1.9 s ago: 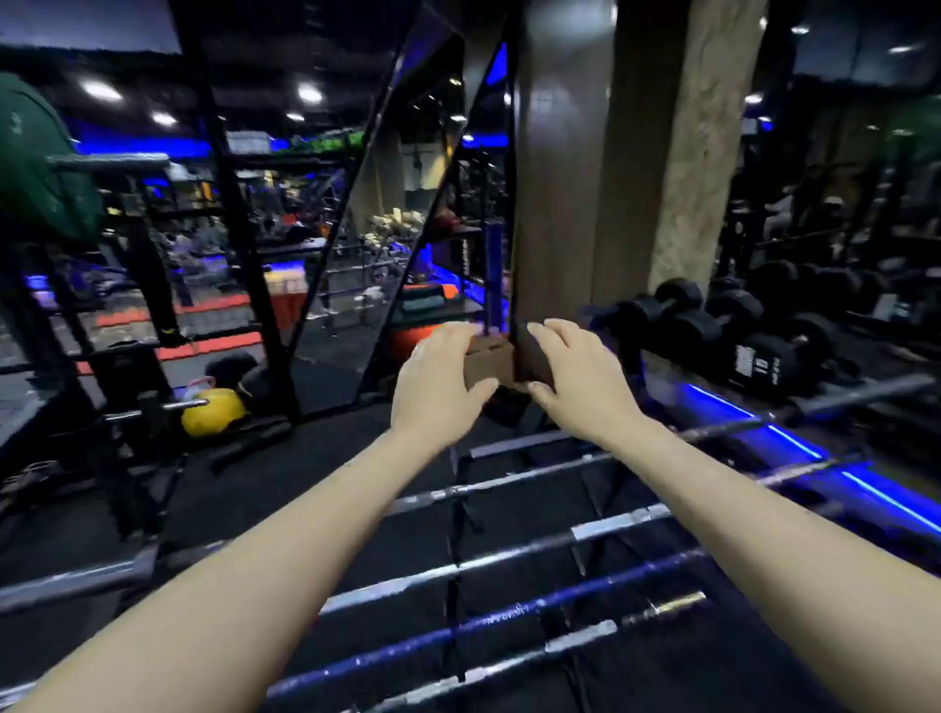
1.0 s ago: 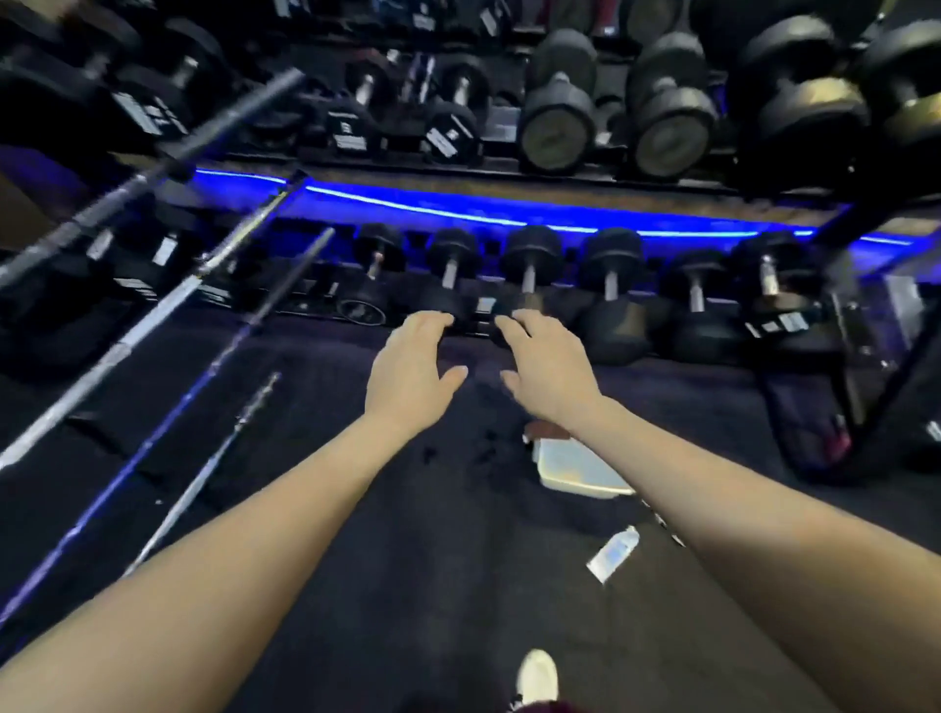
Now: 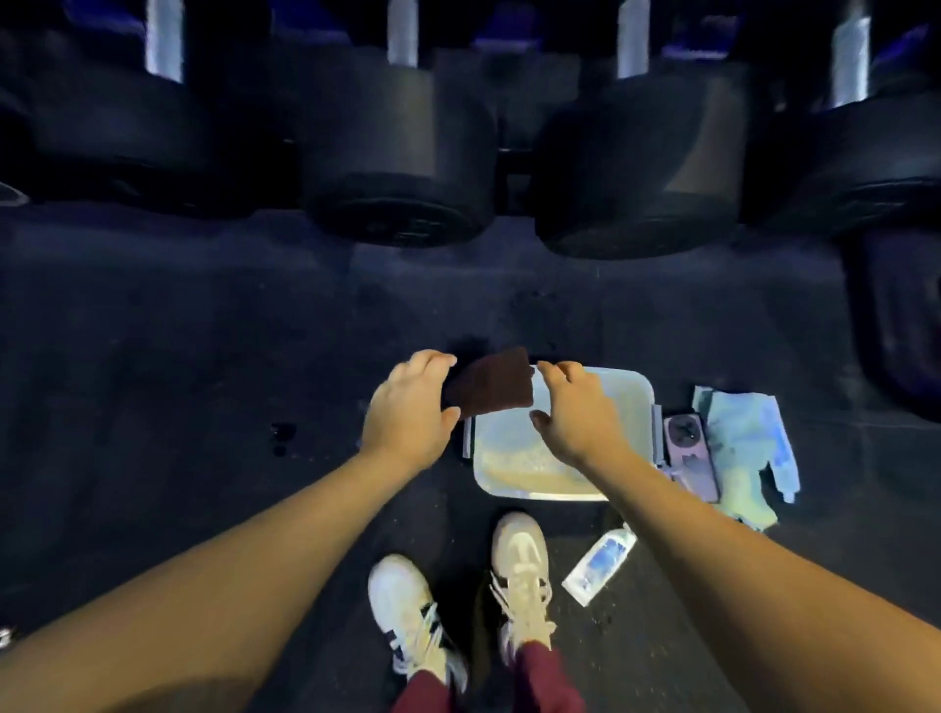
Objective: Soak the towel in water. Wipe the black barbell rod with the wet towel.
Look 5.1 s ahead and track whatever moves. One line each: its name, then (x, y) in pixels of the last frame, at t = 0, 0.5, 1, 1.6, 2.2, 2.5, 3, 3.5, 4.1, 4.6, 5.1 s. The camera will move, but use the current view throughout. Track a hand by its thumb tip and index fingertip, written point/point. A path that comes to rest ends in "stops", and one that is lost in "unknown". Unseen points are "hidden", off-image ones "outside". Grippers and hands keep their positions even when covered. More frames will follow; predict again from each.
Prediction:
brown towel: (491, 382) (495, 380) (431, 386) hidden hidden hidden hidden hidden hidden hidden hidden
left hand: (456, 400)/(451, 347) (465, 401)/(465, 365) (401, 389)/(387, 342) unknown
right hand: (532, 404)/(542, 358) (504, 382)/(530, 372) (431, 380)/(443, 365) unknown

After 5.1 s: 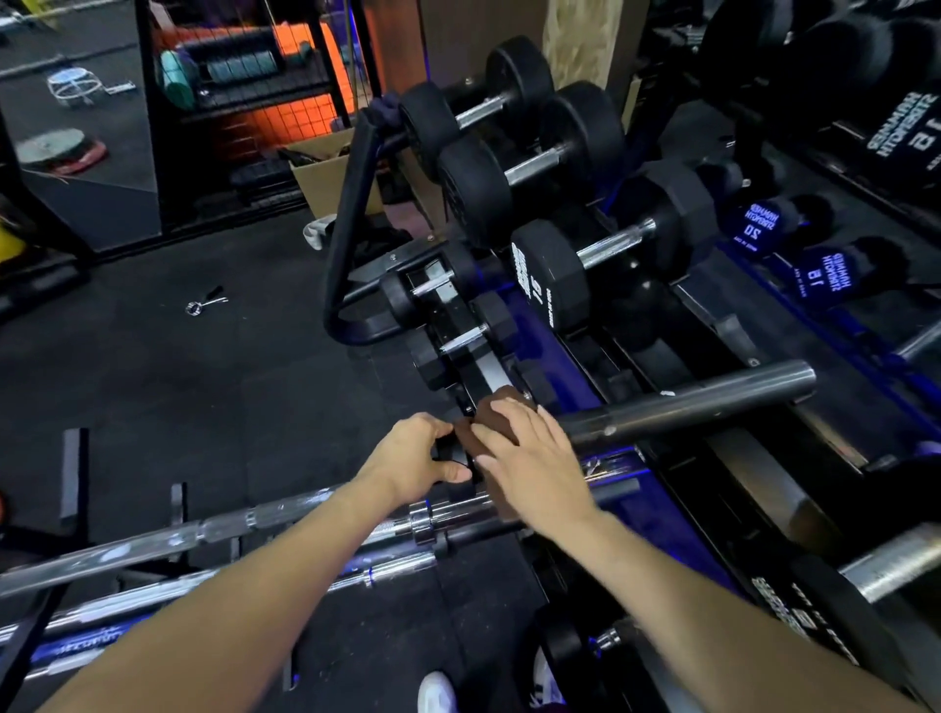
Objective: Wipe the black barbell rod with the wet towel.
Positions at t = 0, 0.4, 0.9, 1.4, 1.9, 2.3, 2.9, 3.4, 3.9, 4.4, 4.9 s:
brown towel: (497, 441) (511, 435) (515, 435) (518, 429) (545, 424) (626, 410) (674, 386) (661, 405) (675, 407) (687, 414) (766, 407)
left hand: (470, 473)/(461, 429) (468, 469)/(461, 445) (468, 468)/(459, 434) (468, 470)/(460, 431) (472, 466)/(458, 419) (532, 460)/(531, 415) (522, 459)/(523, 420) (595, 446)/(584, 404) (588, 448)/(578, 411) stops
right hand: (486, 452)/(486, 432) (473, 473)/(470, 441) (486, 473)/(472, 434) (518, 457)/(490, 412) (551, 462)/(521, 404) (641, 444)/(609, 394) (671, 430)/(650, 379) (664, 432)/(638, 380) (673, 426)/(656, 372) (677, 428)/(676, 366) (787, 399)/(792, 353)

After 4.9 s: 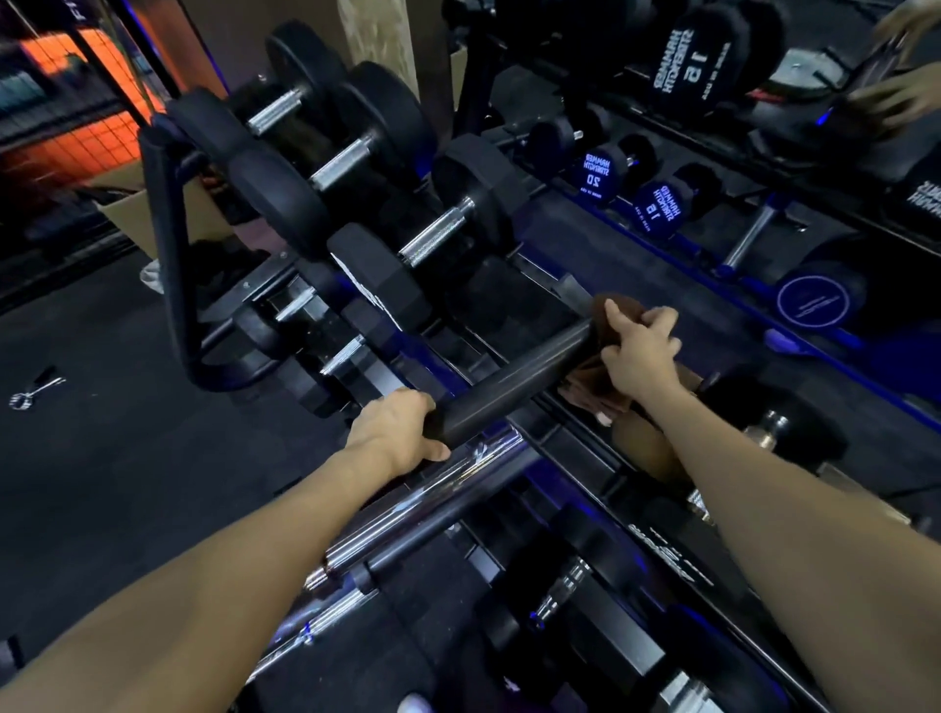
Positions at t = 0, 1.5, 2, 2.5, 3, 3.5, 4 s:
brown towel: (603, 360) (378, 482) (347, 504) (364, 493) (483, 415) (581, 353) (551, 383)
left hand: (446, 450)/(430, 419) (307, 530)/(302, 470) (317, 557)/(294, 475) (342, 527)/(322, 466) (428, 460)/(415, 404) (448, 442)/(440, 392) (443, 447)/(438, 401)
right hand: (616, 348)/(612, 302) (369, 489)/(360, 460) (338, 512)/(313, 469) (352, 496)/(338, 456) (489, 415)/(460, 385) (597, 353)/(571, 320) (557, 382)/(546, 349)

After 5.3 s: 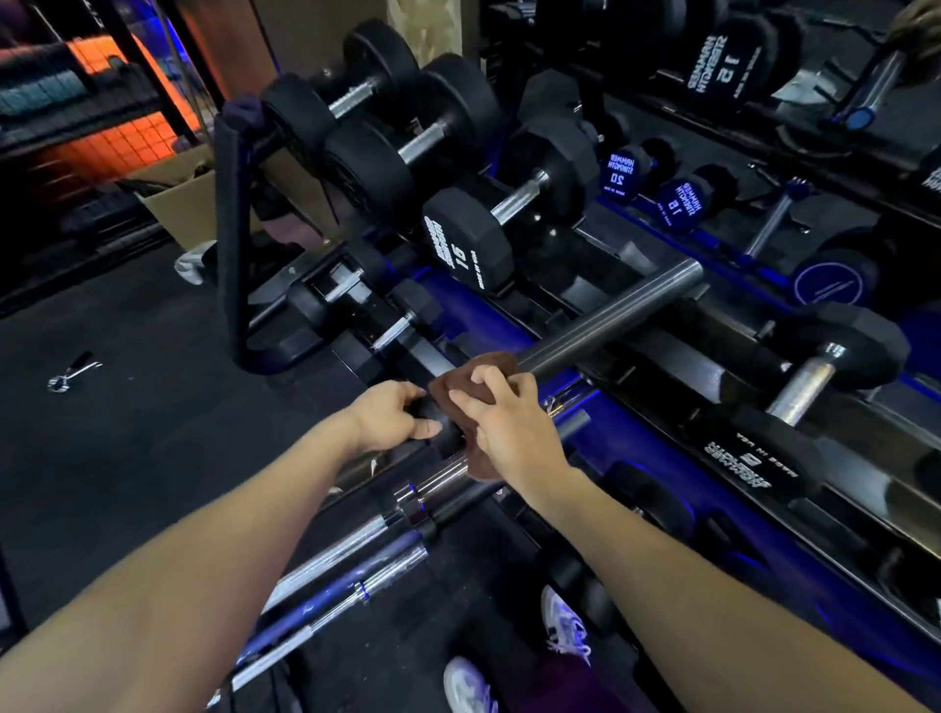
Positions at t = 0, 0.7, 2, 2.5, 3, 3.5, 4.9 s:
brown towel: (475, 404) (609, 327) (507, 393) (498, 403) (636, 322) (514, 394) (666, 317)
left hand: (439, 431)/(428, 401) (553, 370)/(545, 323) (459, 408)/(449, 371) (452, 438)/(433, 385) (507, 385)/(494, 345) (452, 439)/(434, 388) (531, 373)/(533, 330)
right hand: (480, 421)/(453, 382) (621, 338)/(595, 305) (513, 404)/(486, 368) (505, 422)/(478, 377) (644, 335)/(635, 288) (514, 404)/(494, 360) (676, 306)/(685, 263)

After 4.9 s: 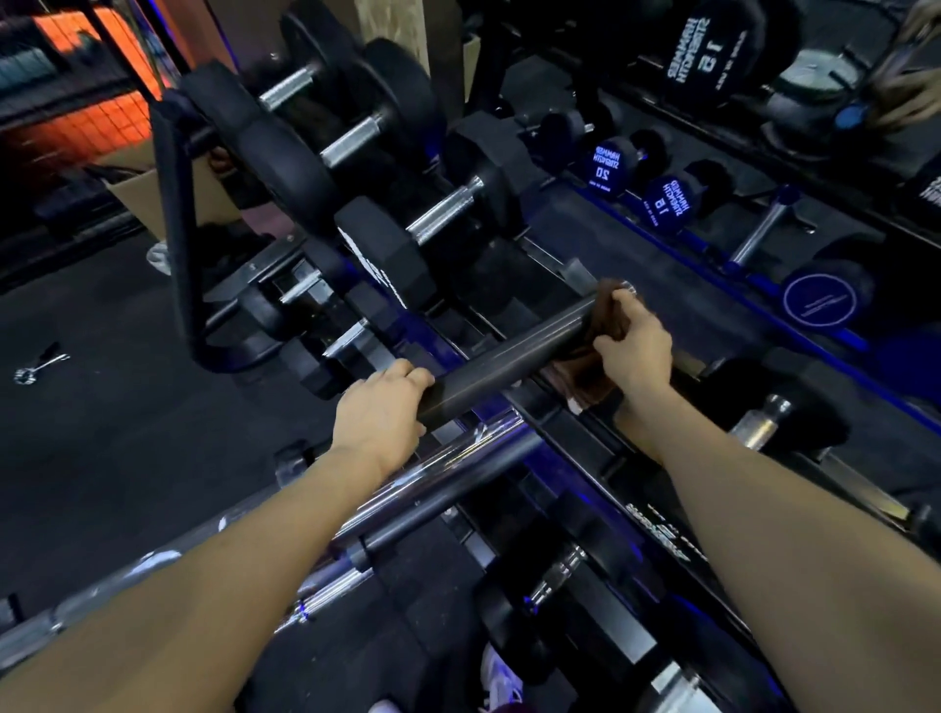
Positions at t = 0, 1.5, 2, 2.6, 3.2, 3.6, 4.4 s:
brown towel: (591, 353) (291, 547) (302, 565) (308, 558) (314, 559) (310, 556) (343, 558)
left hand: (423, 419)/(430, 368) (299, 474)/(303, 433) (287, 463)/(289, 439) (287, 455)/(284, 431) (289, 469)/(286, 440) (293, 445)/(300, 478) (299, 468)/(292, 432)
right hand: (601, 342)/(615, 292) (303, 539)/(334, 475) (317, 546)/(337, 517) (320, 535)/(344, 510) (322, 534)/(348, 508) (322, 533)/(343, 516) (355, 533)/(372, 502)

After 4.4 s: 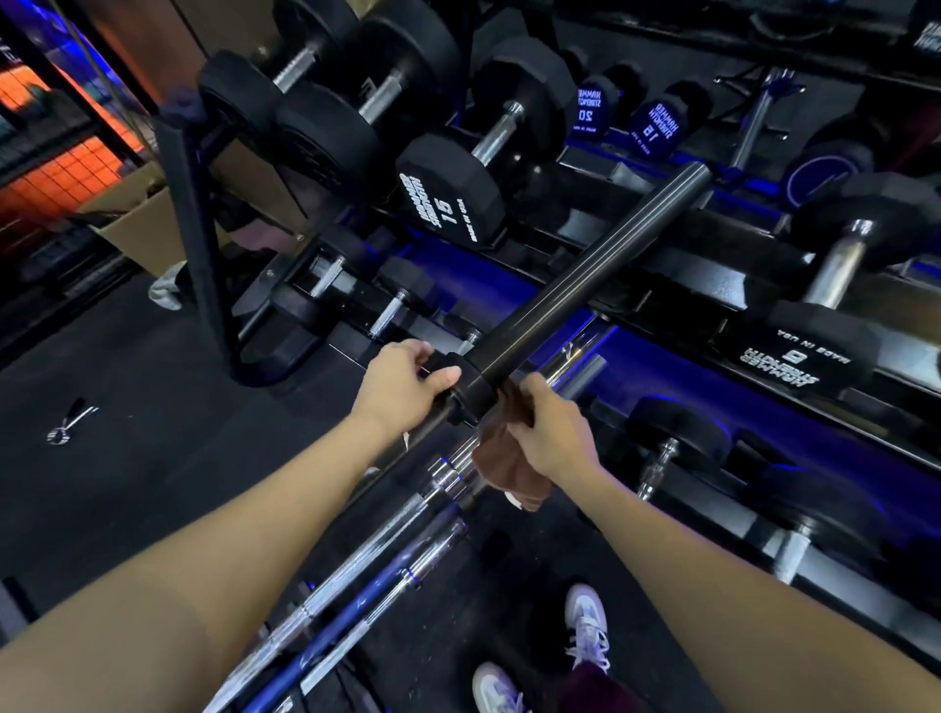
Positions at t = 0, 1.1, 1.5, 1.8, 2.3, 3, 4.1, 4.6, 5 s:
brown towel: (509, 448) (390, 445) (399, 446) (389, 446) (397, 449) (376, 462) (382, 454) (384, 453) (329, 505)
left hand: (455, 371)/(430, 350) (314, 490)/(306, 461) (294, 549)/(276, 510) (293, 550)/(273, 513) (296, 541)/(279, 503) (286, 551)/(271, 512) (284, 554)/(271, 511) (242, 584)/(232, 542) (239, 590)/(234, 560)
right hand: (515, 423)/(521, 396) (385, 444)/(361, 414) (396, 456)/(389, 417) (334, 469)/(355, 451) (323, 478)/(345, 462) (311, 495)/(328, 474) (372, 458)/(367, 434) (358, 468)/(349, 433) (347, 551)/(278, 523)

